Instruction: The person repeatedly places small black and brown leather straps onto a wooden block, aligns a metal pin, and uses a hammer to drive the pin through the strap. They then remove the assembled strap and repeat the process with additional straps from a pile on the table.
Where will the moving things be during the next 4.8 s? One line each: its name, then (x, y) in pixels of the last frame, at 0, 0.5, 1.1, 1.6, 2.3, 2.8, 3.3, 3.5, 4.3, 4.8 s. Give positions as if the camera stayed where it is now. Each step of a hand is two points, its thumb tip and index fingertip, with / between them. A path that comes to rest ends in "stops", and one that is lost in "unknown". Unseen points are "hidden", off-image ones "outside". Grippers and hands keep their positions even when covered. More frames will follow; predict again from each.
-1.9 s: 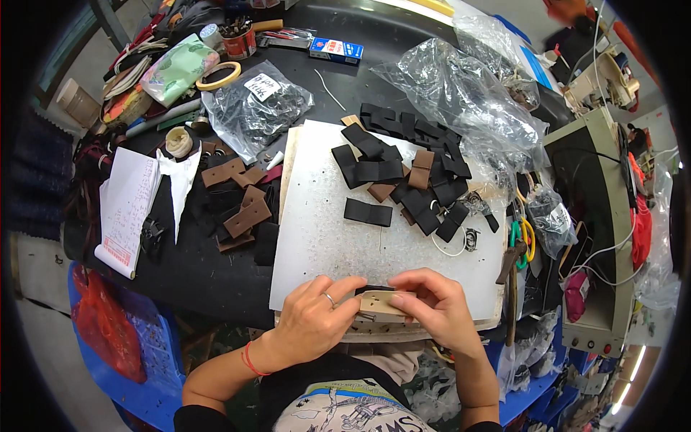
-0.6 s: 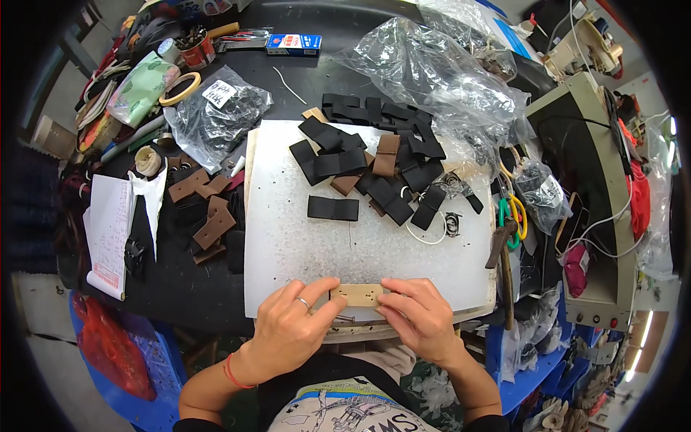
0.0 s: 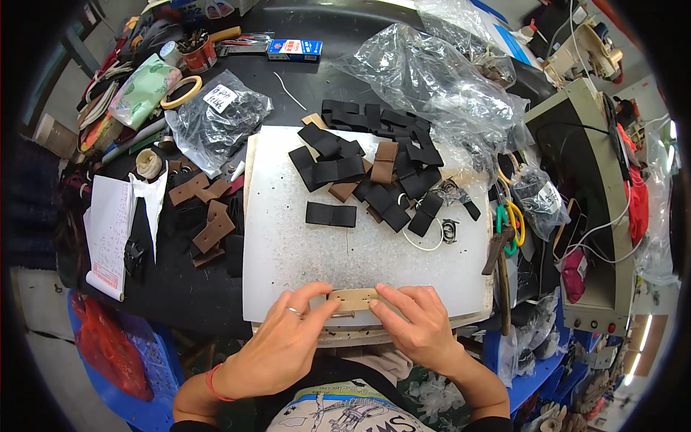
tan wooden template block: (354, 299) (359, 302) (353, 303) (353, 303) (353, 303) (353, 303) (353, 303) (353, 303) (219, 213) (269, 197)
metal punch pin: (341, 314) (341, 286) (371, 298) (399, 297) (346, 294) (320, 280) (366, 299) (362, 294) (198, 220) (246, 204)
hammer with wooden handle: (500, 257) (500, 257) (501, 254) (639, 355) (417, 315) (411, 314) (584, 303) (444, 264) (507, 253) (505, 253)
left hand: (314, 324)/(334, 308) (350, 297)/(355, 287) (366, 306)/(373, 290) (371, 310)/(389, 286) (347, 290)/(345, 282) (328, 292)/(331, 277) (336, 312)/(357, 293) (336, 307)/(354, 287) (217, 228)/(209, 221) (251, 208)/(245, 198)
right hand: (388, 320)/(377, 301) (383, 317)/(376, 303) (499, 268)/(506, 261) (589, 348)/(572, 317) (420, 333)/(443, 328) (414, 332)/(441, 328) (522, 337)/(515, 323) (426, 304)/(450, 294) (505, 268)/(514, 263) (396, 229)/(404, 207)

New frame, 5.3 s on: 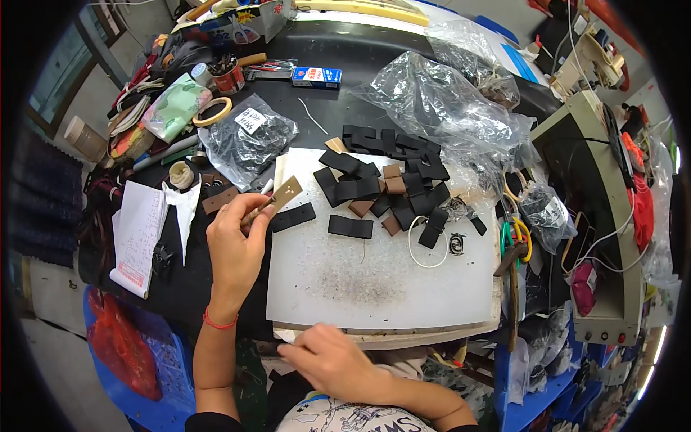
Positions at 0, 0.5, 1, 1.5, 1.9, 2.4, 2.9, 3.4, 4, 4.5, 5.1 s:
tan wooden template block: (283, 195) (355, 258) (355, 258) (355, 258) (355, 258) (355, 258) (374, 304) (364, 303) (374, 302) stops
metal punch pin: (257, 212) (347, 233) (363, 317) (352, 314) (357, 320) (351, 313) (353, 315) (350, 310) (352, 317) (357, 303) (361, 284)
black leather strap: (350, 227) (353, 228) (373, 301) (358, 302) hidden hidden hidden hidden hidden hidden hidden
black leather strap: (406, 242) (418, 265) (429, 287) (367, 300) (373, 299) (372, 301) (361, 292) hidden hidden hidden hidden
left hand: (263, 209)/(260, 201) (341, 246)/(345, 231) (350, 315)/(365, 275) (344, 314)/(355, 279) (343, 315)/(349, 307) (343, 314)/(349, 303) (344, 314)/(348, 305) (347, 317)/(354, 295) (342, 316)/(349, 306) (342, 312)/(353, 299) (368, 294)/(373, 286)
right hand: (318, 334)/(309, 325) (386, 350)/(377, 340) (440, 295)/(440, 283) (387, 302)/(387, 293) (397, 318)/(399, 302) (385, 295)/(382, 276) (383, 299)/(379, 290) (374, 301)/(372, 291) (392, 317)/(395, 301) (395, 321)/(390, 307) (398, 321)/(389, 306)

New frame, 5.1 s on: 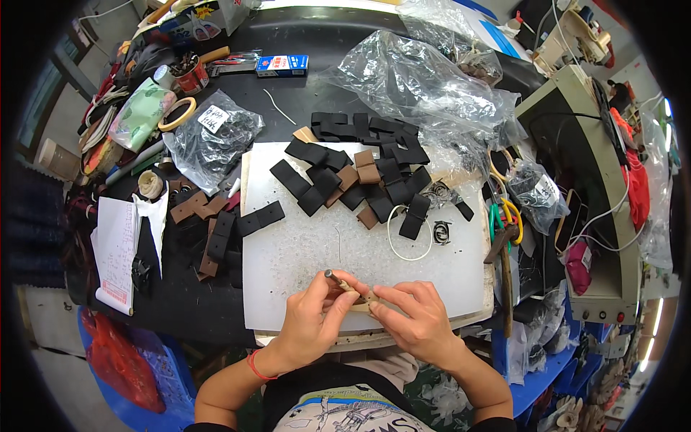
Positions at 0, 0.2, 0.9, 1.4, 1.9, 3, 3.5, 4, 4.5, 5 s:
tan wooden template block: (360, 302) (363, 305) (352, 298) (352, 298) (352, 298) hidden (283, 252) (212, 214) (313, 240) (313, 240)
metal punch pin: (342, 283) (354, 295) (398, 301) (379, 286) (326, 278) (350, 272) (339, 244) (329, 219) (319, 194) (318, 215)
hammer with wooden handle: (502, 252) (502, 252) (624, 312) (425, 310) (408, 315) (405, 303) (495, 258) stops
black leather strap: (415, 217) (415, 217) (415, 217) (415, 217) (415, 217) (415, 217) (415, 217) (415, 217) (428, 227) (433, 252)
left hand: (350, 293)/(355, 284) (356, 301)/(360, 290) (369, 313)/(388, 290) (367, 298)/(370, 284) (334, 294)/(340, 277) (342, 293)/(343, 274) (266, 268)/(262, 257) (211, 233)/(207, 221) (312, 206)/(313, 190) (303, 219)/(307, 201)
right hand: (385, 318)/(375, 303) (387, 318)/(379, 303) (604, 317)/(579, 312) (420, 322)/(438, 311) (415, 329)/(441, 324) (410, 315)/(433, 304) (490, 279)/(501, 270) (466, 253)/(467, 237) (441, 229)/(443, 207) (450, 258)/(455, 245)

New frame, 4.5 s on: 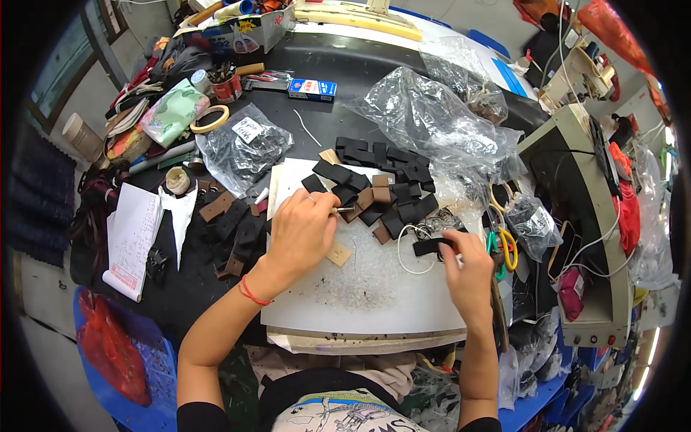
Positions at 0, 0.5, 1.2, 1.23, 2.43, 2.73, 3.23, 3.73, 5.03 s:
tan wooden template block: (334, 252) (334, 252) (334, 252) (334, 252) (329, 245) (349, 273) (351, 306) (355, 305) (363, 308)
metal punch pin: (340, 210) (338, 228) (344, 323) (344, 323) (342, 321) (344, 322) (334, 321) (344, 324) (357, 294)
black leather strap: (433, 246) (435, 269) (356, 299) (355, 298) (355, 303) (352, 303) (330, 301) hidden hidden
left hand: (333, 220)/(335, 206) (324, 230)/(329, 214) (338, 319)/(337, 283) (337, 319)/(338, 285) (334, 319)/(337, 310) (334, 321)/(337, 311) (334, 320)/(332, 282) (331, 319)/(336, 309) (359, 302)/(367, 293)
right hand: (443, 250)/(447, 230) (450, 276)/(455, 264) (378, 296)/(375, 285) (376, 295)/(373, 284) (345, 255)/(345, 240) (361, 276)/(357, 263) (360, 302)/(359, 296) (373, 307)/(377, 293) (383, 320)/(376, 307)

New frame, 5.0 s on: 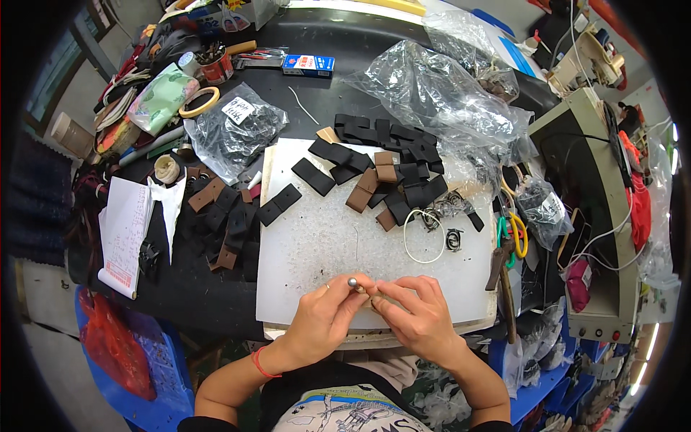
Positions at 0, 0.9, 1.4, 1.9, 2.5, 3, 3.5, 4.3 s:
tan wooden template block: (365, 300) (360, 293) (360, 293) (360, 293) (360, 293) (360, 293) (229, 212) (320, 265)
metal punch pin: (357, 286) (402, 298) (365, 271) (334, 283) (339, 273) (343, 264) (327, 224) (306, 173)
hammer with wooden handle: (501, 270) (625, 339) (419, 308) (413, 308) (441, 274) (405, 319) (502, 269) (504, 262)
white cord loop: (424, 237) (424, 237) (424, 237) (424, 237) (424, 237) (424, 237) (424, 237) (404, 202)
left hand: (360, 295)/(368, 285) (366, 309)/(392, 289) (365, 290)/(365, 272) (336, 294)/(344, 280) (344, 305)/(364, 283) (347, 285)/(344, 267) (228, 229)/(217, 221) (302, 184)/(306, 166)
right hand: (387, 313)/(379, 299) (567, 355)/(550, 321) (412, 323)/(432, 313) (413, 326)/(433, 317) (436, 300)/(452, 286) (410, 329)/(424, 327) (497, 284)/(506, 277) (391, 216)/(404, 201)

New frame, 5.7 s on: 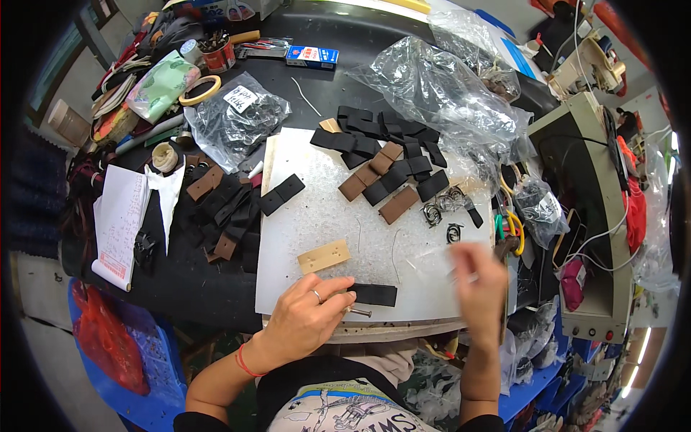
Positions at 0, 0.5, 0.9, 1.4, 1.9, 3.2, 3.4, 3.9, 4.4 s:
tan wooden template block: (324, 256) (324, 256) (321, 257) (374, 303) (367, 293) (370, 293) (370, 293) (378, 296) hidden
metal punch pin: (358, 311) (360, 311) (363, 308) (361, 310) (349, 312) (362, 311) (358, 286) (368, 278) (391, 298)
black leather strap: (373, 294) (373, 294) (366, 295) (362, 286) (350, 294) hidden hidden hidden hidden
left hand: (344, 308)/(350, 298) (345, 308)/(349, 299) (346, 305)/(350, 297) (348, 308)/(349, 298) (348, 309)/(355, 261) (344, 309)/(352, 297) (335, 300)/(346, 283) (373, 288)/(377, 279) (381, 303)/(396, 289)
right hand: (458, 256)/(459, 247) (392, 311)/(390, 296) (339, 256)/(328, 241) (386, 289)/(381, 282) (376, 293)/(378, 286) (395, 311)/(391, 297) (399, 311)/(392, 298) (396, 310)/(389, 297) (503, 273)/(509, 266)

